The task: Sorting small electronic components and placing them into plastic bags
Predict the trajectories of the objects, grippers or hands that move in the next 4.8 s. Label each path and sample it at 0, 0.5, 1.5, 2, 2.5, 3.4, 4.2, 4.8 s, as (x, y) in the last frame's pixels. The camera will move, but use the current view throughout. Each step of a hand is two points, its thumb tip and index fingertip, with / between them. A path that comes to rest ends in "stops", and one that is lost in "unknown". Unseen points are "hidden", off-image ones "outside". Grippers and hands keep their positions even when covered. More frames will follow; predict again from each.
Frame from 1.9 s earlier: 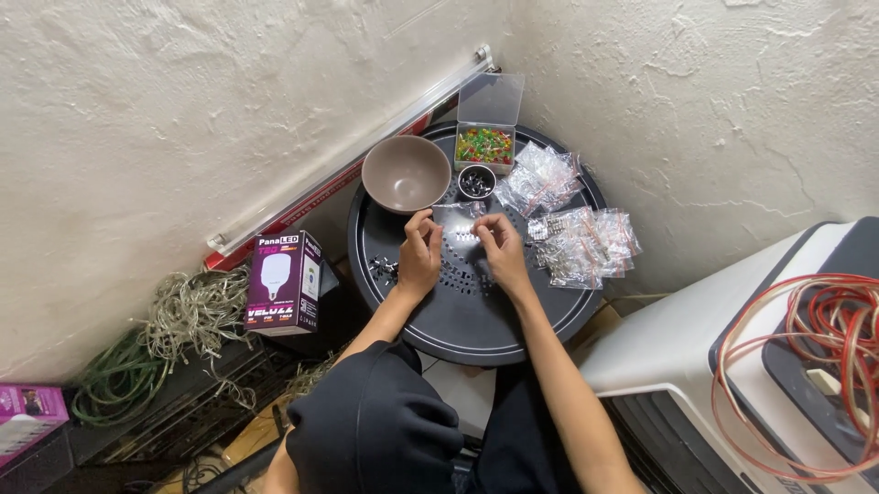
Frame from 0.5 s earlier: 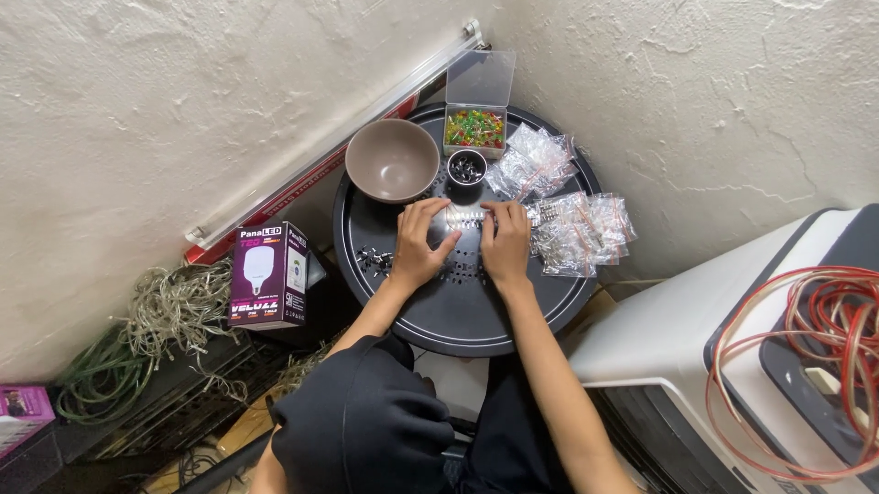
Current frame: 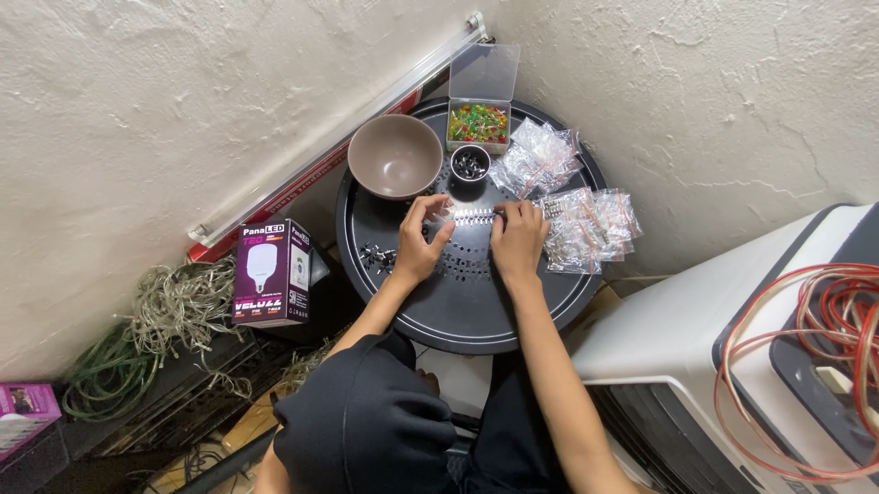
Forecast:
left hand: (457, 222)/(449, 198) (459, 225)/(451, 201) (470, 233)/(459, 205) (460, 227)/(459, 202) (430, 206)/(446, 191) (439, 209)/(452, 200) (427, 205)/(451, 202) (427, 205)/(450, 201)
right hand: (498, 218)/(496, 213) (497, 219)/(492, 210) (480, 208)/(485, 204) (489, 204)/(486, 194) (491, 216)/(489, 207) (487, 208)/(494, 200) (492, 214)/(490, 209) (488, 222)/(491, 219)

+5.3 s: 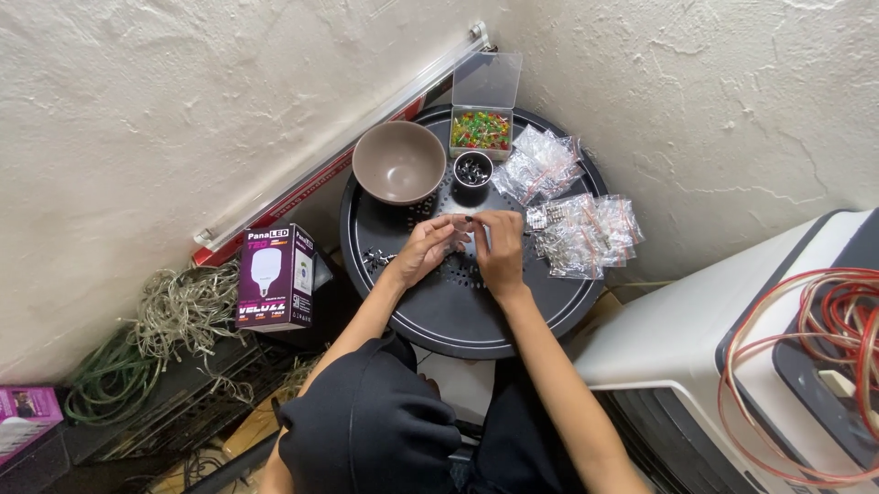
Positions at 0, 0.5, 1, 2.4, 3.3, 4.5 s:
small clear zip bag: (457, 235) (440, 227) (440, 227) (448, 237) (449, 239) (454, 242)
batch of small black capacitors: (472, 222) (472, 222) (472, 222) (446, 243) stops
left hand: (453, 223)/(470, 217) (431, 209)/(451, 203) (432, 211)/(450, 203) (439, 216)/(459, 213) (436, 216)/(459, 218) (446, 226)/(466, 221)
right hand: (473, 219)/(471, 216) (485, 223)/(487, 209) (485, 220)/(490, 214) (479, 227)/(482, 218) (486, 221)/(484, 212) (464, 224)/(460, 219)

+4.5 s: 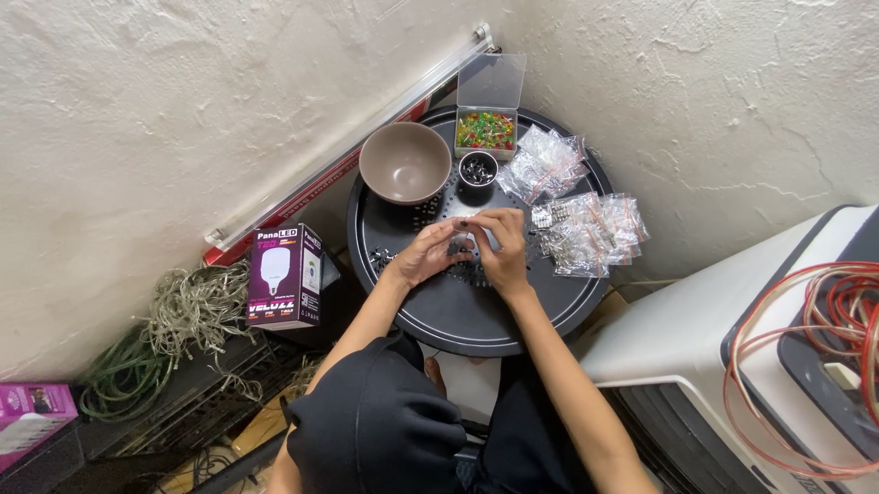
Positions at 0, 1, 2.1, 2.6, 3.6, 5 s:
small clear zip bag: (459, 242) (449, 234) (446, 232) (449, 233) (449, 231) (438, 226)
batch of small black capacitors: (456, 247) (447, 240) (444, 237) (446, 239) (446, 236) (437, 234)
left hand: (451, 225)/(471, 220) (436, 216)/(460, 210) (431, 213)/(455, 208) (436, 216)/(460, 208) (440, 213)/(459, 209) (423, 207)/(449, 203)
right hand: (469, 223)/(465, 218) (476, 218)/(478, 211) (466, 230)/(466, 214) (476, 219)/(476, 221) (484, 210)/(477, 205) (471, 225)/(474, 218)

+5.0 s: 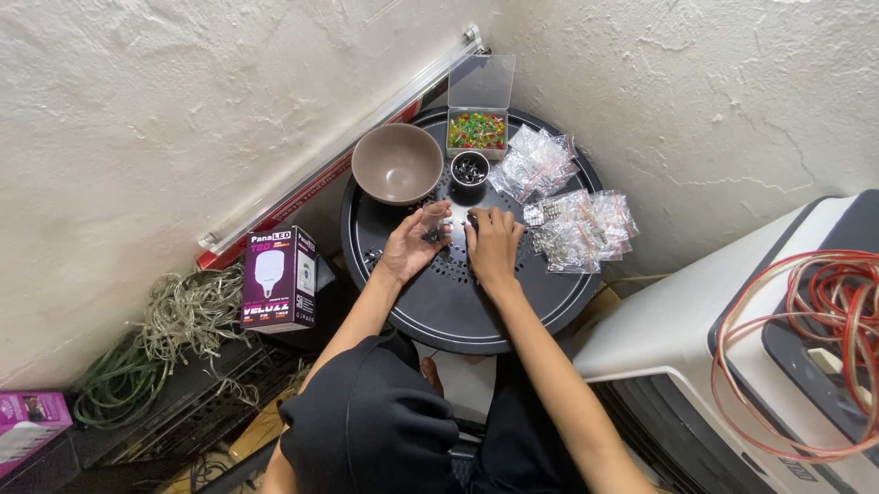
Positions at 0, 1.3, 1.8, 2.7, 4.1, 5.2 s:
small clear zip bag: (434, 225) (428, 222) (434, 226) (446, 234) (459, 223) (459, 219)
batch of small black capacitors: (433, 233) (428, 229) (434, 233) (442, 241) (456, 222) hidden
left hand: (418, 206)/(444, 202) (410, 202)/(437, 195) (414, 203)/(441, 198) (440, 222)/(452, 216) (464, 231)/(461, 215) (460, 222)/(460, 220)
right hand: (467, 224)/(469, 217) (478, 212)/(471, 209) (450, 232)/(450, 224) (461, 218)/(467, 212) (477, 216)/(474, 215) (462, 220)/(463, 215)

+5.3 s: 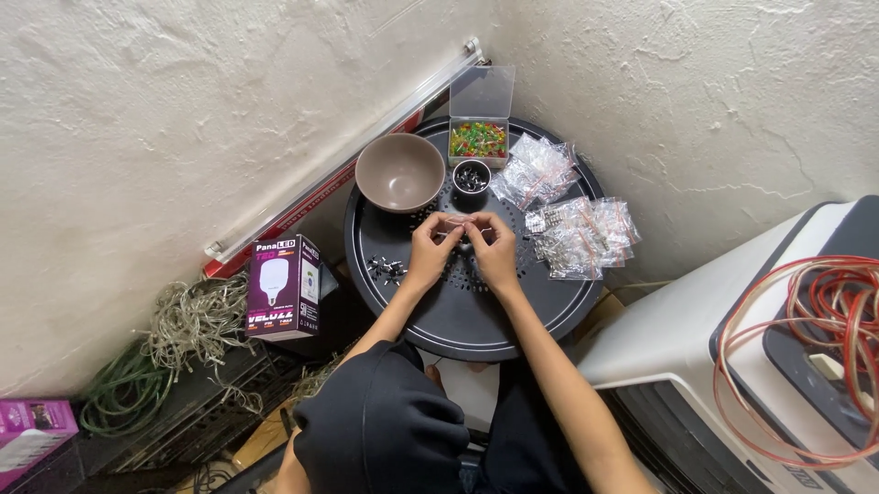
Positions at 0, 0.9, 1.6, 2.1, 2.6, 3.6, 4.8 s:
small clear zip bag: (460, 229) (460, 235) (460, 233) (462, 235) (461, 233) (489, 216) hidden
batch of small black capacitors: hidden (460, 242) (460, 240) (462, 242) (471, 233) (489, 216) hidden
left hand: (467, 227)/(465, 221) (453, 218)/(458, 220) (456, 221)/(456, 222) (461, 225)/(458, 225) (464, 227)/(462, 226) (494, 224)/(482, 214) (398, 265)/(399, 261)
right hand: (465, 224)/(465, 220) (470, 219)/(472, 218) (464, 223)/(466, 221) (465, 227)/(467, 224) (462, 227)/(464, 223) (517, 208)/(519, 207) (427, 261)/(427, 254)

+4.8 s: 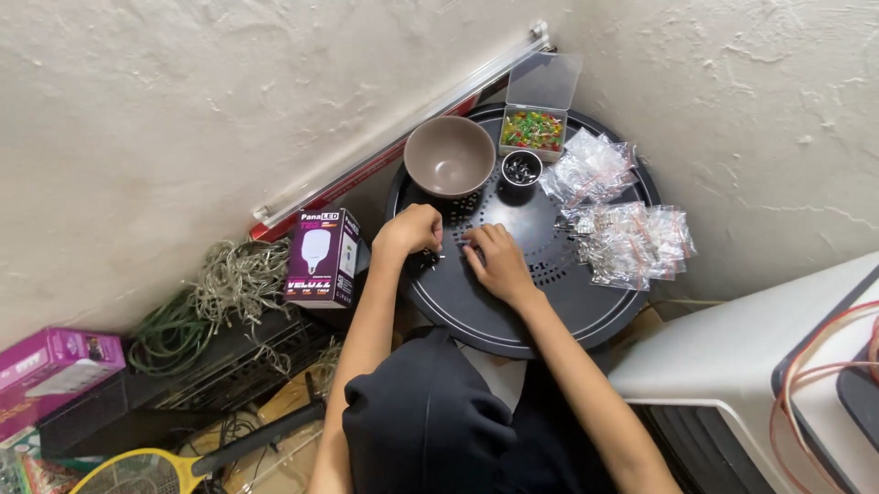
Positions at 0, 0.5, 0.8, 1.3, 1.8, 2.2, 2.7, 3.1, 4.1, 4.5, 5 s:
handful of loose black capacitors: (431, 255) (424, 254) (423, 253) (425, 255) (457, 243) (482, 234) (522, 225) (528, 224) (528, 220) (482, 226) hidden
left hand: (434, 248)/(434, 245) (423, 254)/(420, 246) (422, 246)/(417, 242) (422, 239)/(417, 233) (467, 230)/(461, 222) (468, 226)/(460, 224) (495, 231)/(486, 228) (520, 235)/(511, 231) (509, 228)/(509, 222) (430, 228)/(445, 234) (388, 224)/(393, 212)
right hand: (465, 248)/(465, 241) (433, 263)/(431, 254) (429, 256)/(431, 248) (427, 256)/(431, 251) (472, 240)/(479, 237) (484, 237)/(491, 238) (521, 230)/(531, 233) (532, 227)/(541, 229) (531, 227)/(531, 216) (487, 232)/(483, 213) (408, 239)/(399, 237)

